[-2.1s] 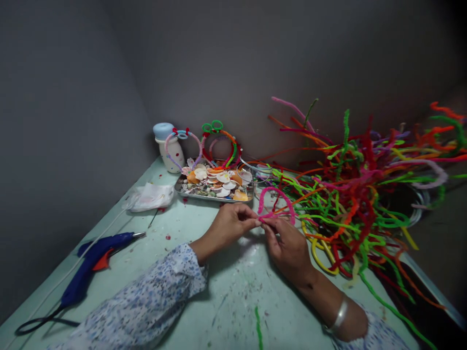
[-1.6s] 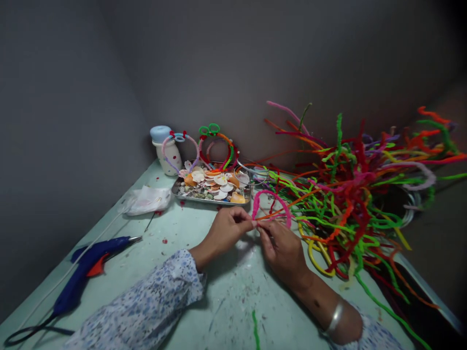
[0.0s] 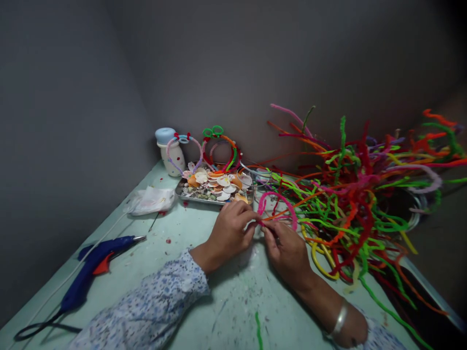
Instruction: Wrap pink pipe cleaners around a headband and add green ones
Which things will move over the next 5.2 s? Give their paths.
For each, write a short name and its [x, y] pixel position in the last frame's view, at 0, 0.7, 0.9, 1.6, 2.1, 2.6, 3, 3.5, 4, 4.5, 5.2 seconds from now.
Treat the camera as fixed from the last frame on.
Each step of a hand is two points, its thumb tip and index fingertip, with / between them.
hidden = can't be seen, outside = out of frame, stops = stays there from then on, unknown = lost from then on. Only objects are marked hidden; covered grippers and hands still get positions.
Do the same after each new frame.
left hand: [255, 223]/[262, 219] [259, 223]/[257, 220] [258, 223]/[258, 220] [259, 223]/[257, 220] [258, 221]/[260, 220] [256, 223]/[253, 226] [258, 221]/[250, 229] [251, 230]/[242, 232] [255, 223]/[261, 225] stops

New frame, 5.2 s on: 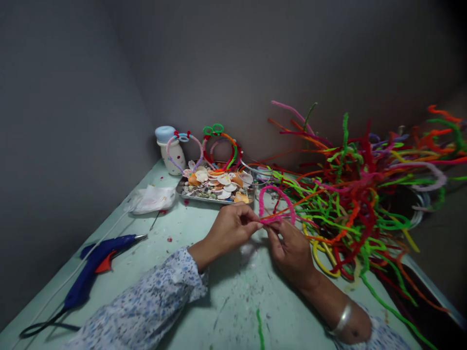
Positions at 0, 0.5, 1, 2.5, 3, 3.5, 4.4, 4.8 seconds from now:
left hand: [262, 224]/[259, 225] [266, 222]/[262, 222] [263, 221]/[260, 225] [259, 221]/[261, 220] [262, 221]/[257, 219] [260, 220]/[258, 219] [261, 220]/[253, 230] [258, 222]/[246, 233]

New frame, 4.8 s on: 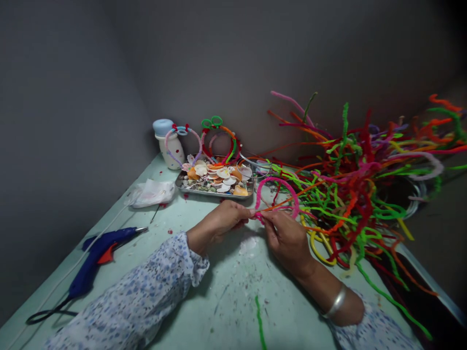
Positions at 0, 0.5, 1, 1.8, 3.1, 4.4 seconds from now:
left hand: [257, 212]/[245, 223] [256, 216]/[248, 220] [259, 214]/[258, 212] [256, 220]/[253, 220] stops

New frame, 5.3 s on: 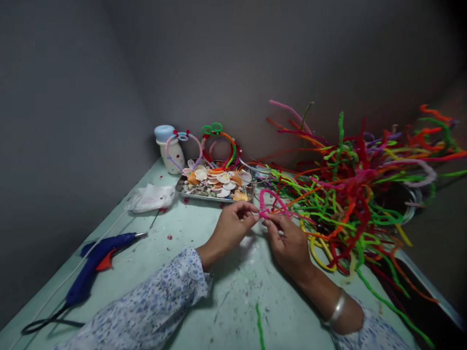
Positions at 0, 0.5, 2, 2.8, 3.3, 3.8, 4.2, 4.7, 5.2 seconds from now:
left hand: [260, 216]/[258, 213] [261, 219]/[263, 216] [262, 217]/[261, 220] [263, 218]/[258, 224] [263, 219]/[258, 227] [261, 219]/[256, 228] [257, 218]/[261, 216] [260, 222]/[260, 218] [259, 223]/[258, 222]

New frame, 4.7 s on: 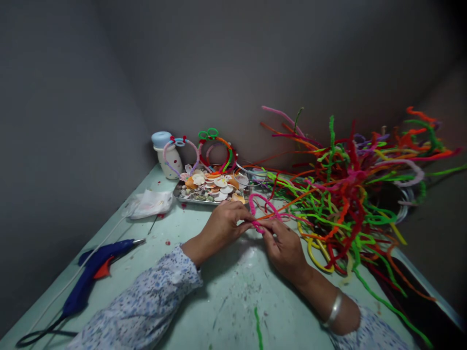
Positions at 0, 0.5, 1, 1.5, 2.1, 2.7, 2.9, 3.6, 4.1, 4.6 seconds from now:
headband wrapped in pink pipe cleaner: [266, 211] [264, 211] [265, 209] [264, 209] [267, 209] [265, 210] [262, 210] [269, 199] [273, 207] [274, 205]
left hand: [256, 225]/[257, 221] [256, 226]/[255, 226] [255, 224]/[253, 226] [256, 222]/[255, 221] [255, 222]/[252, 224] [252, 221]/[249, 226] [251, 219]/[249, 223] [248, 215]/[249, 213] [252, 220]/[254, 220] [252, 220]/[251, 220]
right hand: [264, 230]/[257, 224] [264, 231]/[257, 227] [261, 230]/[257, 226] [263, 228]/[256, 222] [261, 230]/[256, 224] [259, 231]/[253, 224] [262, 230]/[260, 220] [271, 217]/[263, 215] [267, 223]/[260, 221] [262, 225]/[258, 219]

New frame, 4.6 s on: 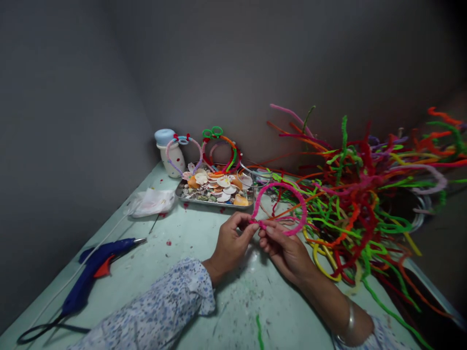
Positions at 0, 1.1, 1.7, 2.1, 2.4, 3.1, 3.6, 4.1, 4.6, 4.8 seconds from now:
right hand: [267, 229]/[262, 223] [260, 231]/[256, 226] [266, 228]/[264, 226] [270, 225]/[267, 227] stops

